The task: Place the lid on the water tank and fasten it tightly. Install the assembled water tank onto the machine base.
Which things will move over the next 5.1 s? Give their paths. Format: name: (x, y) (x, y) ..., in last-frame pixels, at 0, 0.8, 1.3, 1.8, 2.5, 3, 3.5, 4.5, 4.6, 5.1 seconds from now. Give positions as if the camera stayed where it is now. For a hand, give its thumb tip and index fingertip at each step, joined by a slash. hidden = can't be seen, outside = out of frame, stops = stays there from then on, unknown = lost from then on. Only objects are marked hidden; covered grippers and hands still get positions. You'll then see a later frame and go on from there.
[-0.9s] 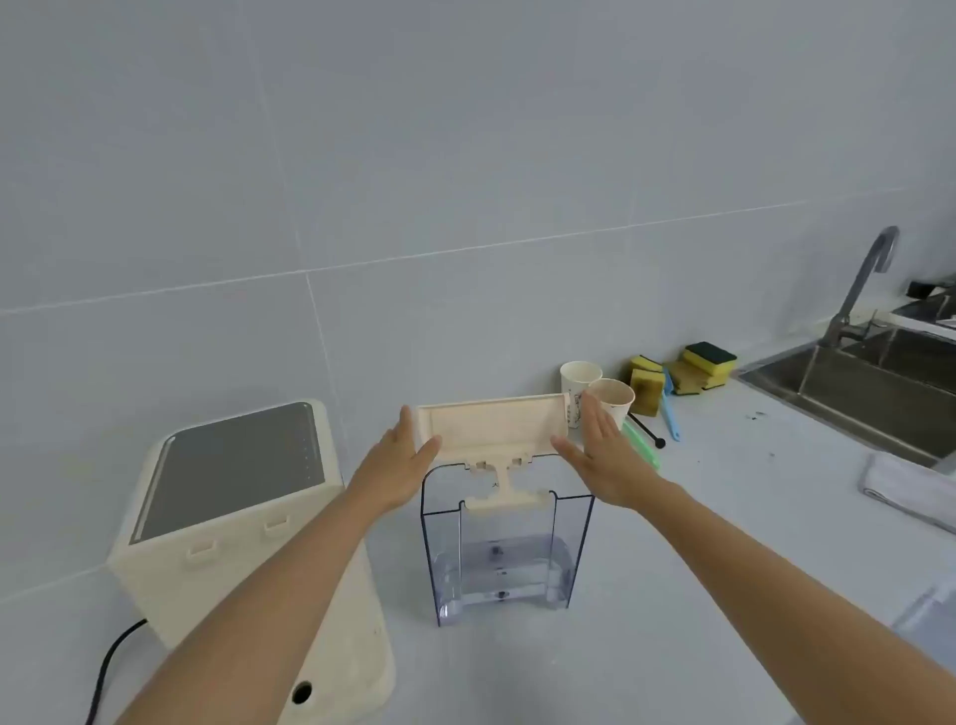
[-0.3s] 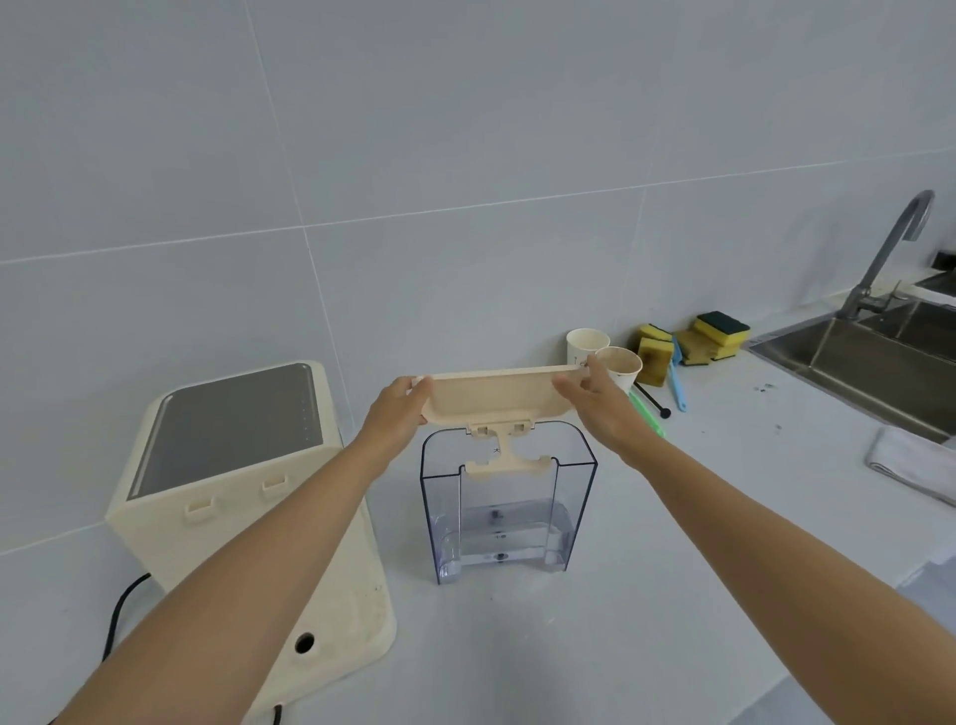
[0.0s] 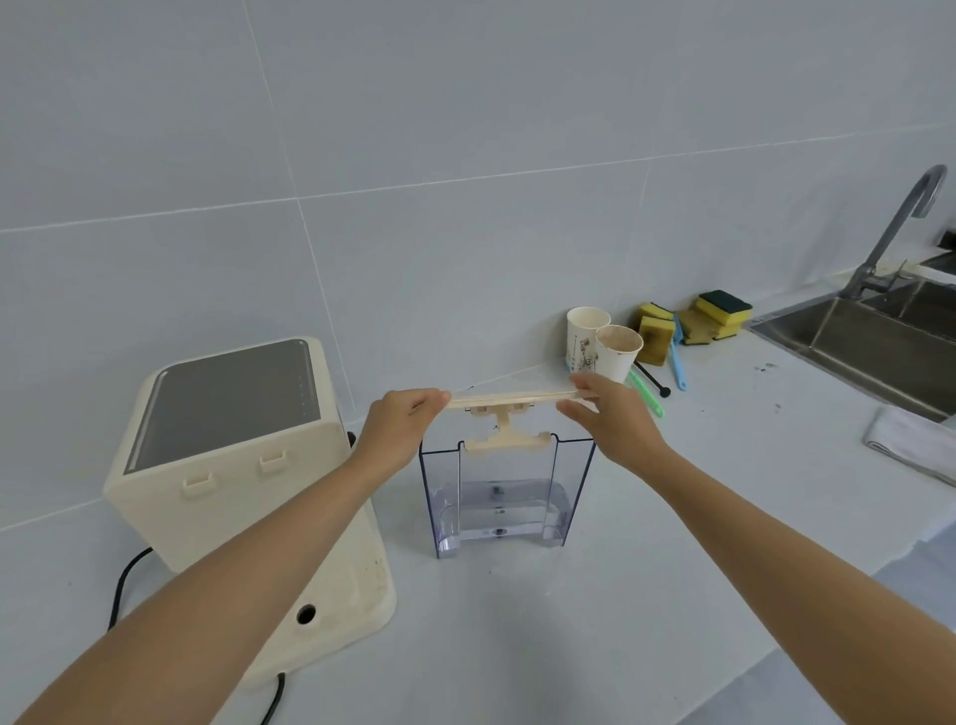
cream tank lid: (505, 399) (500, 422) (501, 423) (508, 434) (501, 431) (508, 446) (476, 437) (503, 438) (500, 434) (477, 439)
clear plastic water tank: (503, 486) (503, 486) (500, 490) (509, 509) (512, 553) (503, 567) (487, 515) (503, 517) (500, 514) (479, 522)
left hand: (444, 387)/(437, 423) (448, 440)/(436, 403) (433, 425)/(429, 435) (449, 381)/(458, 407) (567, 507)/(547, 468) (537, 532)/(530, 482) (447, 492)/(438, 455) (464, 524)/(428, 454) (463, 530)/(429, 458) (442, 536)/(401, 466)
right hand: (560, 400)/(570, 374) (557, 414)/(566, 390) (549, 422)/(549, 419) (520, 464)/(561, 469) (477, 390)/(474, 360) (460, 405)/(462, 394) (548, 415)/(515, 400) (538, 537)/(555, 470) (536, 547)/(548, 479) (519, 538)/(534, 499)

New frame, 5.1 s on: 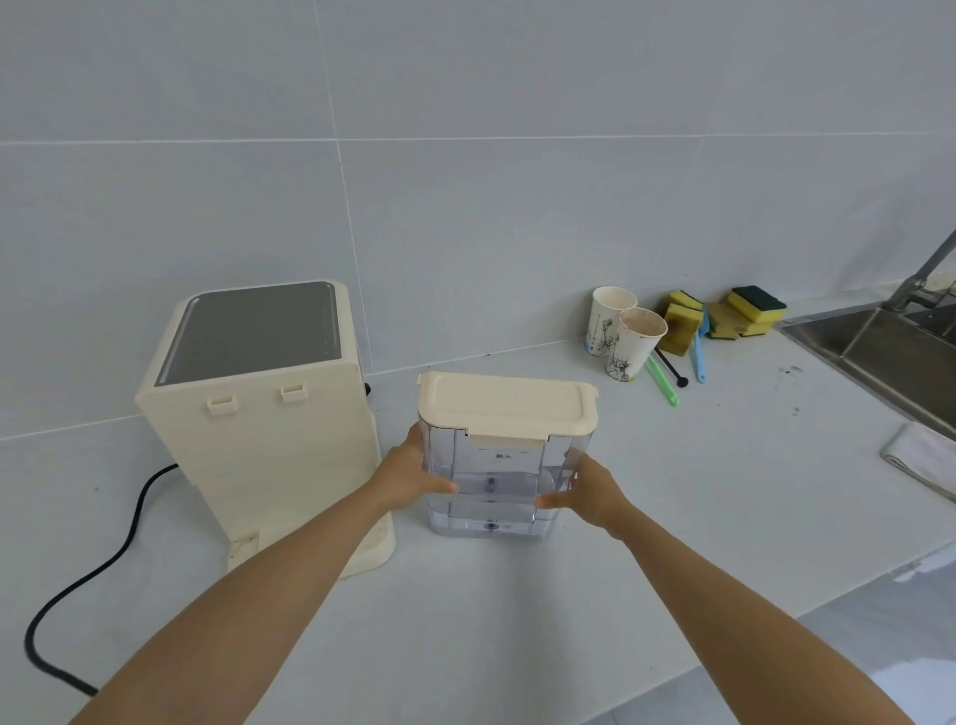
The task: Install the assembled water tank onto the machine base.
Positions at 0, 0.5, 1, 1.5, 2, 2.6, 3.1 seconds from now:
cream tank lid: (506, 405) (464, 361) (313, 314) (274, 320) (287, 334) (298, 376) (303, 393)
clear plastic water tank: (497, 480) (461, 457) (326, 432) (287, 435) (299, 441) (303, 476) (308, 488)
left hand: (461, 488)/(430, 419) (411, 477)/(389, 416) (279, 465)/(257, 405) (234, 468)/(210, 409) (239, 476)/(224, 411) (249, 506)/(237, 439) (253, 518)/(238, 449)
right hand: (533, 504)/(551, 472) (504, 482)/(514, 439) (380, 452)/(388, 424) (341, 451)/(360, 429) (341, 458)/(364, 419) (345, 486)/(370, 444) (353, 495)/(375, 451)

